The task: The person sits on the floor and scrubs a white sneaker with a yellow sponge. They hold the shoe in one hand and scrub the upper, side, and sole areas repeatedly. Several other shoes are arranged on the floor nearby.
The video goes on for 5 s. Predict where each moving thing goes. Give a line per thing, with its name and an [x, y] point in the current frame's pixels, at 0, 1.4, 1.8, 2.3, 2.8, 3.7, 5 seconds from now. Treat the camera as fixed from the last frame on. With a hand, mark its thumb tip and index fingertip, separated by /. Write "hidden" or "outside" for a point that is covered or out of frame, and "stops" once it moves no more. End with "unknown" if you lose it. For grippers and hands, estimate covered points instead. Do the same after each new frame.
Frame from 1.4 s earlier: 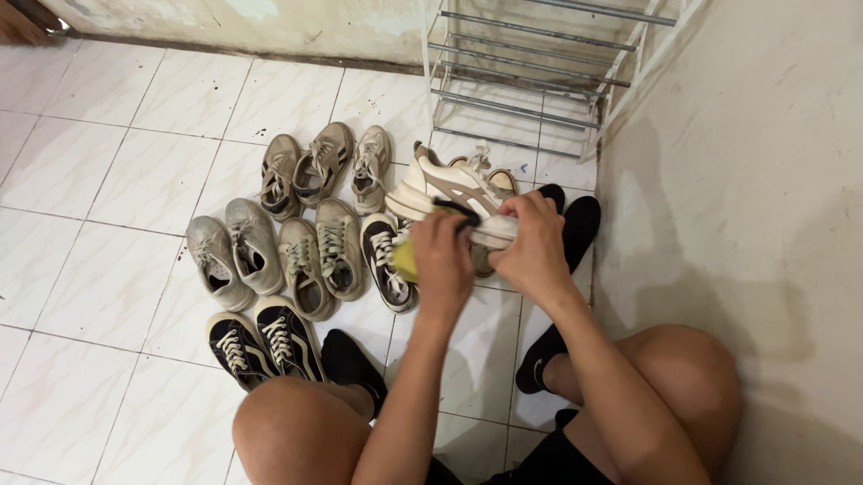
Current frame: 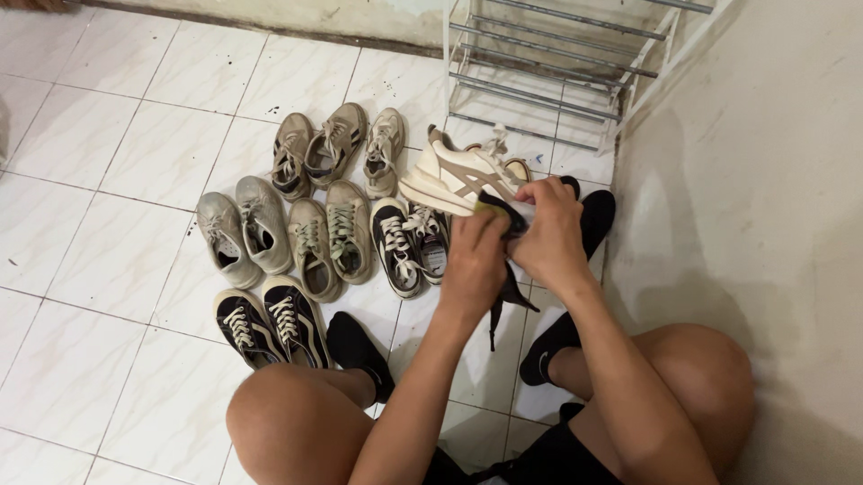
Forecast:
yellow and black sponge cloth: [499, 236] [384, 208] [497, 227] [399, 197] [505, 229] [490, 218] [490, 229]
left hand: [495, 243]/[502, 218] [412, 206]/[407, 191] [491, 239]/[499, 214] [410, 207]/[408, 189] [506, 246]/[515, 225] [498, 239]/[507, 219] [487, 237]/[493, 215]

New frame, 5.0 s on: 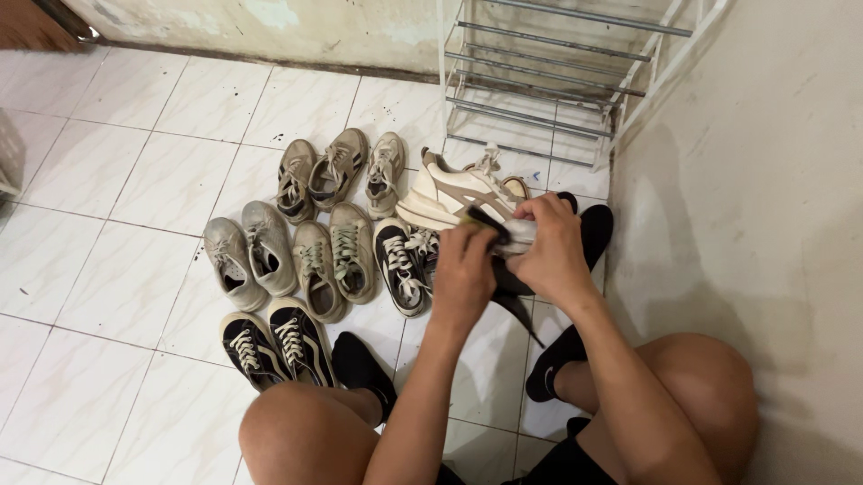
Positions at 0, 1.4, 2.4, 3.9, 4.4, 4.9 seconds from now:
yellow and black sponge cloth: [488, 245] [399, 220] [370, 227] [405, 219] [483, 242] [446, 232]
left hand: [485, 253]/[490, 231] [409, 227]/[405, 210] [397, 221]/[393, 208] [424, 223]/[410, 212] [488, 250]/[490, 231] [449, 230]/[446, 223]

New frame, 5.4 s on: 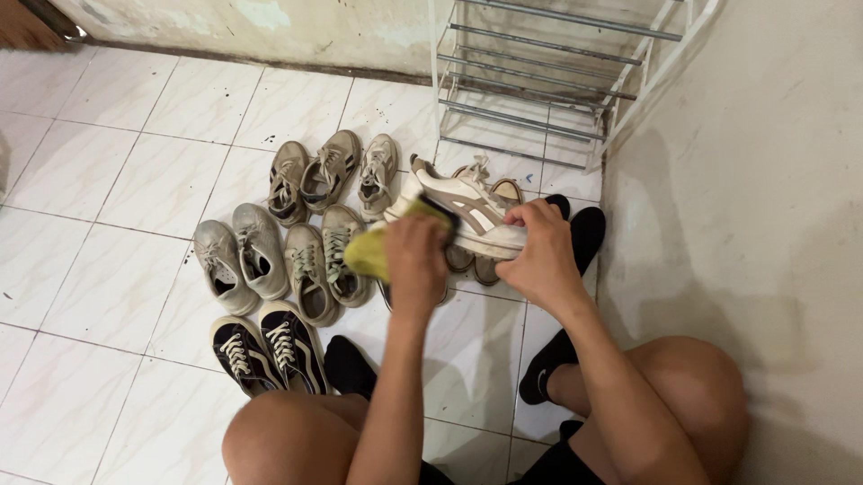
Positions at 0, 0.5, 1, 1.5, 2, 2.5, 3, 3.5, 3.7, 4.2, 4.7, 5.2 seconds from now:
yellow and black sponge cloth: [399, 233] [438, 252] [399, 226] [461, 242] [375, 225] [484, 242] [378, 224] [487, 239] [458, 248] [386, 231] [487, 249] [383, 229]
left hand: [441, 230]/[441, 223] [429, 229]/[428, 221] [430, 224]/[427, 217] [464, 244]/[461, 232] [394, 223]/[392, 215] [488, 250]/[486, 237] [383, 220]/[378, 210] [495, 254]/[492, 239] [456, 237]/[449, 225] [394, 224]/[386, 216] [493, 255]/[489, 242] [391, 228]/[384, 222]
right hand: [505, 256]/[510, 221] [504, 257]/[507, 222] [507, 258]/[511, 224] [505, 259]/[506, 226] [499, 263]/[502, 227] [506, 258]/[509, 223] [503, 260]/[506, 225] [502, 253]/[512, 221] [503, 258]/[506, 225] [494, 265]/[492, 231] [503, 252]/[505, 222] [501, 262]/[504, 228]

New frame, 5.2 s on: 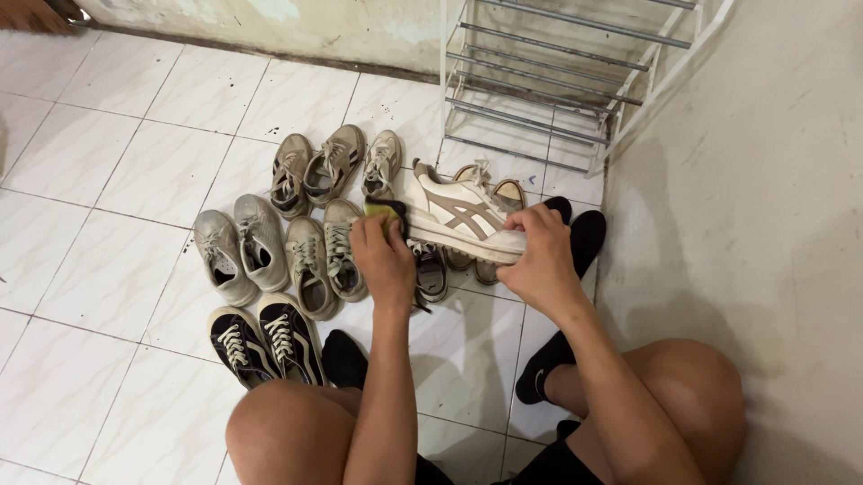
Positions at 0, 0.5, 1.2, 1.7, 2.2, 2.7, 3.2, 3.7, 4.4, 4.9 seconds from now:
yellow and black sponge cloth: [388, 226] [496, 237] [397, 224] [481, 241] [400, 231] [471, 241] [391, 224] [457, 236] [489, 240] [393, 218]
left hand: [397, 225]/[390, 219] [504, 256]/[501, 244] [422, 226]/[418, 220] [482, 249]/[484, 241] [433, 230]/[431, 223] [470, 246]/[471, 235] [417, 226]/[414, 219] [459, 238]/[457, 226] [504, 254]/[502, 240] [398, 220]/[392, 213]

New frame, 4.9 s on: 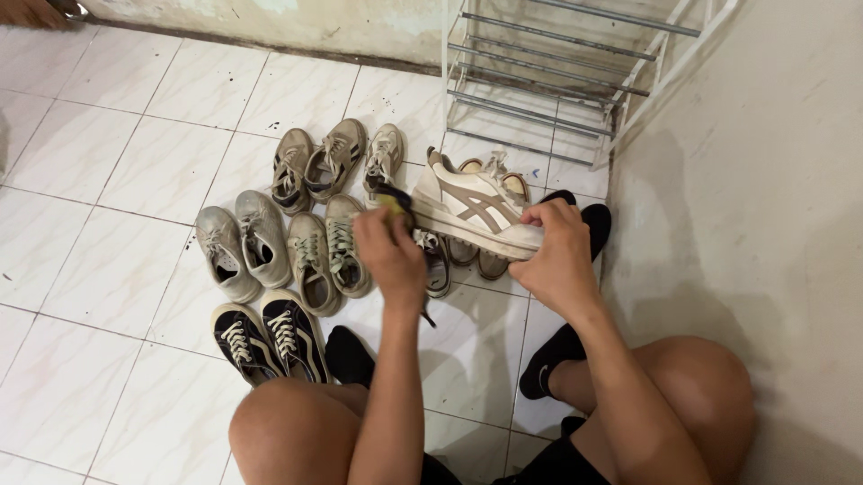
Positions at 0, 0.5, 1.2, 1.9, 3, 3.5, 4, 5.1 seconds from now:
yellow and black sponge cloth: [394, 216] [458, 229] [398, 217] [467, 244] [460, 249] [465, 260] [433, 235] [409, 232]
left hand: [399, 217]/[392, 210] [475, 236]/[473, 229] [410, 225]/[407, 216] [462, 231]/[459, 220] [453, 234]/[455, 224] [503, 260]/[511, 244] [431, 228]/[420, 212] [441, 221]/[436, 211]

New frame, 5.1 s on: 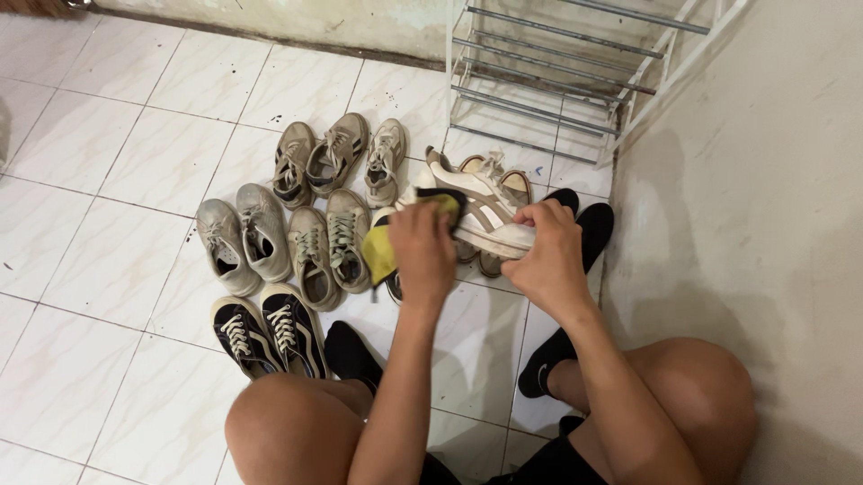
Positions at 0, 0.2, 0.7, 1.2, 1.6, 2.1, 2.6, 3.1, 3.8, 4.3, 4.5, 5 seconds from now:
white sneaker with tan stripes: [473, 206] [480, 203] [477, 212] [479, 210] [481, 214] [476, 213] [467, 227] [469, 222] [484, 199] stops
yellow and black sponge cloth: [411, 226] [469, 244] [413, 217] [484, 228] [466, 233] [466, 242] [424, 226] [449, 242] [499, 235] [399, 213] [417, 229] [483, 246]
left hand: [445, 216]/[440, 205] [507, 243]/[506, 233] [416, 217]/[412, 206] [501, 240]/[498, 229] [468, 225]/[461, 214] [497, 239]/[493, 227] [433, 216]/[430, 208] [439, 225]/[436, 222] [507, 246]/[502, 237] [409, 211]/[401, 202] [457, 226]/[455, 215] [479, 232]/[478, 221]
right hand: [512, 257]/[520, 222] [511, 249]/[526, 215] [518, 262]/[521, 225] [515, 256]/[524, 217] [516, 263]/[517, 225] [515, 246]/[516, 217] [505, 274]/[500, 238] [516, 269]/[512, 234] [523, 248]/[534, 214] [515, 258]/[524, 223] [519, 254]/[526, 220] [521, 254]/[529, 219]

